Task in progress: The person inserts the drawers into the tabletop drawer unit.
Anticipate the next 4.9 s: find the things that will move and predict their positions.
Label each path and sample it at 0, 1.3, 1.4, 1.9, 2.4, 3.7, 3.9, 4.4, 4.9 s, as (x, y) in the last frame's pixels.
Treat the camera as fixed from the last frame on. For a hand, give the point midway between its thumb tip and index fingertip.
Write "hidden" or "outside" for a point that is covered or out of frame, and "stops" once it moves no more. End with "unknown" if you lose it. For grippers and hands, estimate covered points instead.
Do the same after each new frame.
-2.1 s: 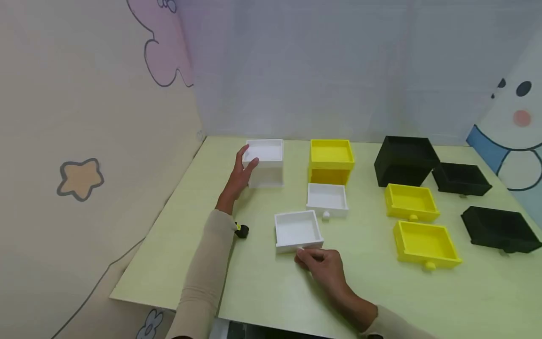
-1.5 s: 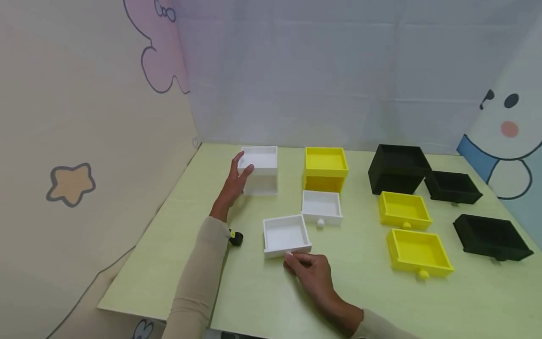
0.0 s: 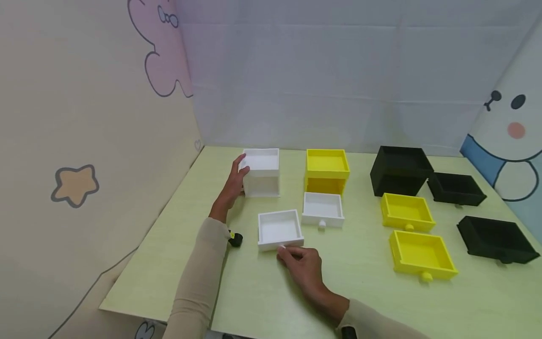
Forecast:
white drawer with knob: (279, 230) (277, 224) (276, 223) (276, 221) (275, 220) (270, 215) (270, 214) (268, 212) (266, 209)
right hand: (277, 250) (273, 245) (272, 245) (272, 243) (271, 241) (266, 235) (266, 234) (263, 232) (261, 229)

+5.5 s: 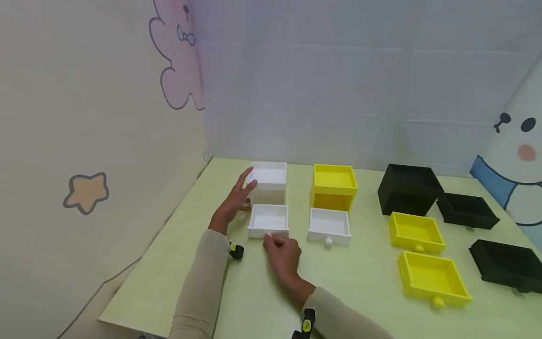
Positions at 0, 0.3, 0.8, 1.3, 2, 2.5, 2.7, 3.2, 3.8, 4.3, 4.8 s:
white drawer with knob: (268, 220) (267, 218) (266, 217) (264, 215) (264, 214) (264, 213) stops
right hand: (263, 239) (261, 237) (260, 235) (258, 233) (258, 231) (258, 230) (258, 230) (258, 229) (258, 227) stops

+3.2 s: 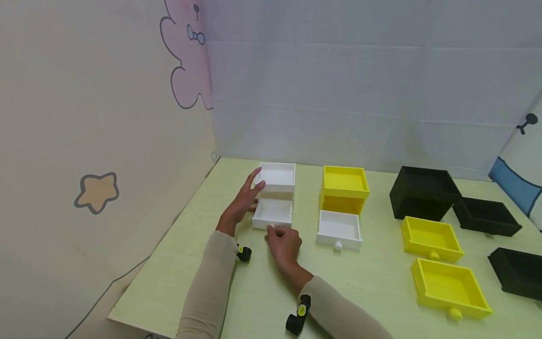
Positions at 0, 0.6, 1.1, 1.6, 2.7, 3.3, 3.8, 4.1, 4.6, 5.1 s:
right hand: (266, 231) (267, 229) (269, 227) (269, 225) (270, 222) stops

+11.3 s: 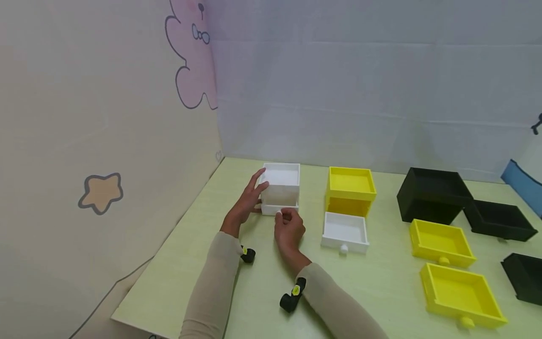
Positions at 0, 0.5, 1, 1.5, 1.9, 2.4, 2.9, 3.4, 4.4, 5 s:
right hand: (278, 212) (278, 212) (278, 211) (278, 210) (279, 210) (279, 209) (279, 209) (280, 218) (284, 226) (286, 229)

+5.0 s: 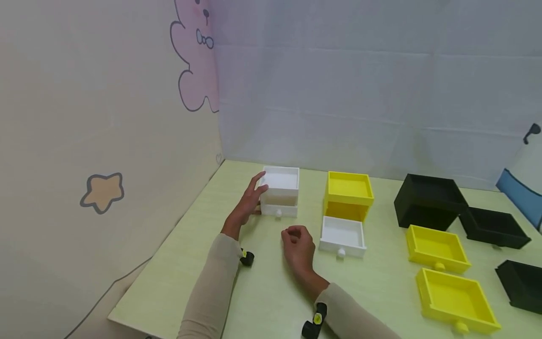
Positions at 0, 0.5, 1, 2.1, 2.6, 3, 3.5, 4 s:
right hand: (284, 232) (283, 232) (290, 236) (312, 245) (324, 247) (339, 250) (346, 252) (341, 252)

